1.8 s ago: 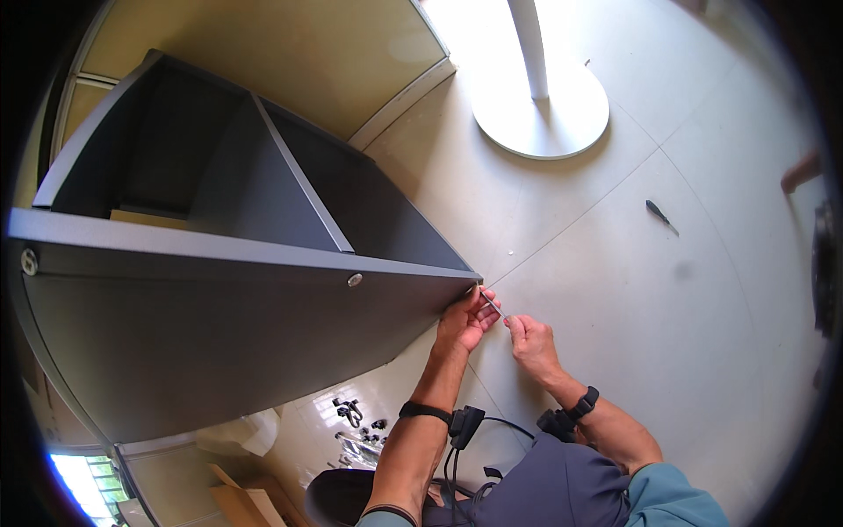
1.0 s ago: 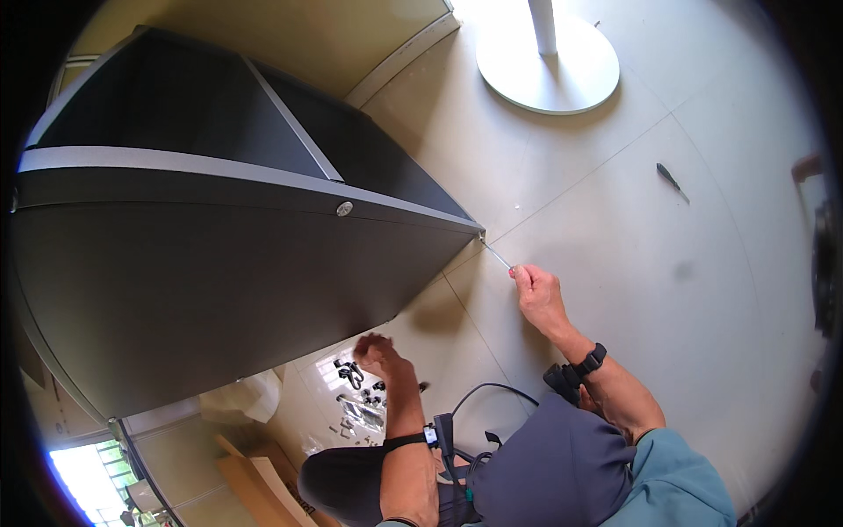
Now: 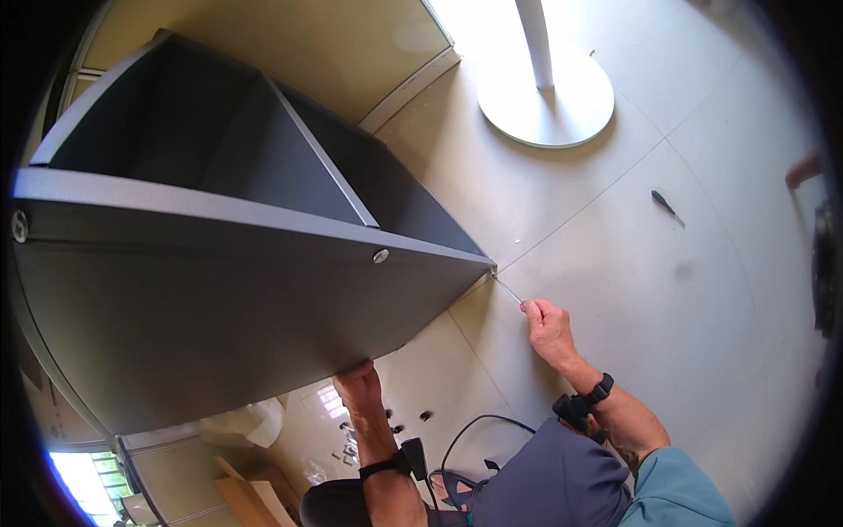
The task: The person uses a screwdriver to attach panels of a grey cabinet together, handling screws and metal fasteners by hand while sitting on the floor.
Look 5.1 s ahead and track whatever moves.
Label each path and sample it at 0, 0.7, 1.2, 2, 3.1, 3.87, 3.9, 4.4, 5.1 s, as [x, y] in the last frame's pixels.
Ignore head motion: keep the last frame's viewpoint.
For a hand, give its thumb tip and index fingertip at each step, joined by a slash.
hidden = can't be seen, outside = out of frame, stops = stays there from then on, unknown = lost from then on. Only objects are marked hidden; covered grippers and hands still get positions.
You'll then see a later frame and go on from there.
red-handled screwdriver: [519, 302] [514, 283] stops
silver screw: [493, 273] [489, 255] stops
left hand: [366, 361]/[343, 342] [360, 334]/[341, 318] [464, 283]/[467, 280] [493, 262]/[497, 259] [496, 261]/[502, 261] [503, 259]/[504, 265] [502, 259]/[504, 265] [495, 258]/[502, 262] [487, 256]/[492, 258]
right hand: [530, 302]/[527, 310] [525, 285]/[522, 294] [522, 286]/[519, 296] [525, 288]/[511, 305] [523, 288]/[515, 296] [526, 285]/[512, 301] [526, 285]/[512, 301] [522, 292]/[520, 301] [522, 294]/[516, 300]

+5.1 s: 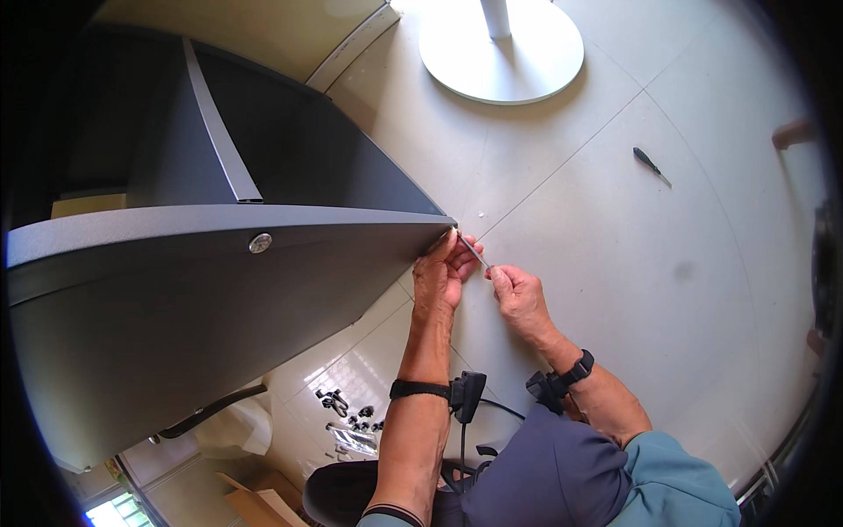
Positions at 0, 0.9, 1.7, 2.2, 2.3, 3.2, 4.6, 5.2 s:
left hand: [450, 232]/[456, 234] [453, 231]/[462, 232] [450, 228]/[460, 233] [457, 233]/[460, 232] [457, 232]/[460, 233] [457, 238]/[464, 234] [472, 235]/[472, 239] [473, 233]/[470, 242]
right hand: [494, 271]/[489, 277] [497, 271]/[499, 260] [498, 265]/[498, 265] [500, 260]/[498, 265] [499, 261]/[497, 266] [494, 264]/[490, 278] [493, 262]/[493, 271] [490, 262]/[483, 272]

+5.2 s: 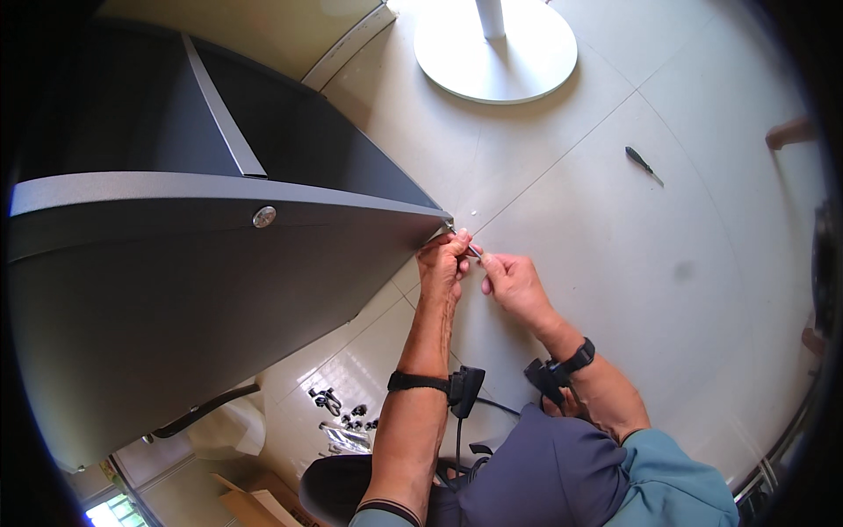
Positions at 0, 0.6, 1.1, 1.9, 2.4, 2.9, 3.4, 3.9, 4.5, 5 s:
red-handled screwdriver: [479, 257] [485, 262] [487, 254] [477, 257] [480, 258] [469, 254] [464, 246] [465, 251] [481, 241] [491, 249]
left hand: [466, 231]/[463, 240] [469, 233]/[468, 239] [468, 230]/[468, 239] [464, 228]/[462, 237] [463, 225]/[464, 240] [466, 263]/[461, 274] [359, 407]/[351, 394] [226, 357]/[232, 350] [235, 329]/[251, 305] [377, 231]/[392, 195]
right hand: [483, 259]/[476, 269] [492, 251]/[483, 266] [491, 253]/[486, 267] [480, 259]/[478, 262] [485, 247]/[476, 266] [472, 245]/[468, 268] [467, 245]/[463, 265] [467, 246]/[465, 265] [488, 240]/[485, 261] [495, 245]/[493, 267]

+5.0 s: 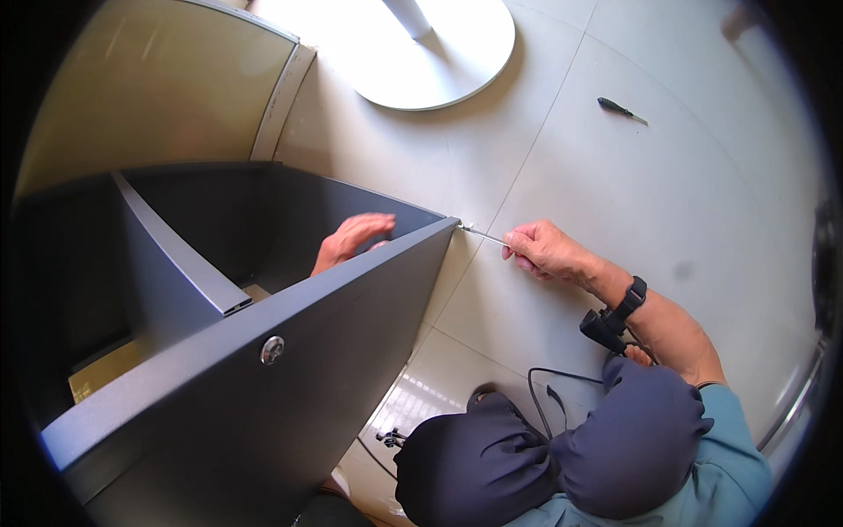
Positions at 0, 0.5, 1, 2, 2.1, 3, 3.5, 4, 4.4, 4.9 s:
red-handled screwdriver: [502, 242] [503, 234] [501, 220] [513, 232] [508, 228] [494, 225] [502, 218] [497, 221] [499, 215] [502, 215]
silver screw: [465, 228] [462, 209] [459, 207] [463, 209] [460, 208] [459, 209] [458, 203] stops
left hand: [385, 263]/[387, 223] [446, 216]/[449, 204] [446, 226]/[452, 198] [449, 228]/[454, 199] [448, 227]/[453, 199] [445, 223]/[449, 200] [440, 220]/[444, 197] [446, 228]/[452, 200] [455, 234]/[464, 210] [467, 246]/[476, 223]
right hand: [504, 237]/[509, 259] [506, 231]/[508, 254] [511, 227]/[514, 230] [509, 222]/[506, 246] [506, 222]/[504, 244] [500, 227]/[508, 234] [509, 228]/[515, 225] [507, 219]/[505, 235] [508, 218]/[505, 222] [502, 225]/[504, 218]

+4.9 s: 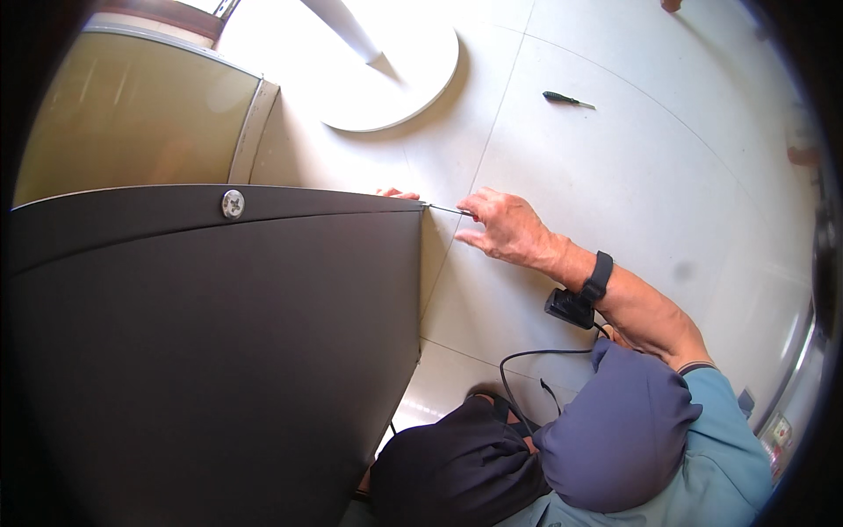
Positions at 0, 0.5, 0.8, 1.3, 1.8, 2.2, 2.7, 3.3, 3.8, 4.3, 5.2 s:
red-handled screwdriver: [464, 212] [467, 210] [466, 207] [464, 210] [463, 216] [511, 253] [547, 214] [393, 210] [395, 239] [412, 262] [417, 242]
silver screw: [425, 206] [428, 206] [427, 203] [426, 205] [444, 280] stops
left hand: [435, 249]/[442, 227] [420, 229]/[431, 217] [406, 227]/[425, 224] [407, 225]/[412, 201] [387, 207]/[407, 197] [401, 206]/[405, 195] [352, 270]/[358, 268] [267, 442]/[286, 446] [475, 378]/[490, 402] [256, 441]/[290, 463] [308, 383]/[330, 359]
right hand: [465, 221]/[467, 215] [469, 209]/[473, 219] [467, 207]/[470, 218] [467, 209]/[474, 222] [474, 214]/[479, 223] [516, 253]/[518, 254] [563, 225]/[575, 212] [397, 211]/[403, 228] [400, 239]/[412, 247] [414, 268]/[432, 275] [415, 267]/[434, 258]

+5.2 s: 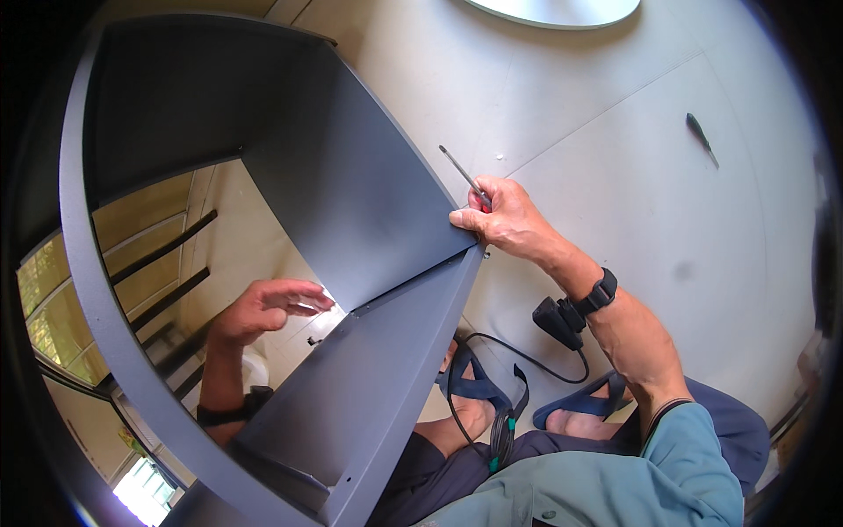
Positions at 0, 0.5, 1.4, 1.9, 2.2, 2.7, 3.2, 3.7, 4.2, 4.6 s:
left hand: [281, 316]/[314, 287] [275, 335]/[291, 318] [473, 367]/[485, 358] [488, 254]/[498, 240] [485, 255]/[502, 242] [485, 254]/[500, 245] [488, 248]/[491, 236] [487, 247]/[493, 243] [489, 247]/[495, 239] [489, 244]/[498, 237]
right hand: [458, 217]/[485, 217] [454, 215]/[483, 215] [459, 207]/[488, 209] [462, 209]/[489, 210] [457, 208]/[485, 210] [459, 207]/[488, 210] [460, 205]/[485, 206] [461, 200]/[484, 197] stops

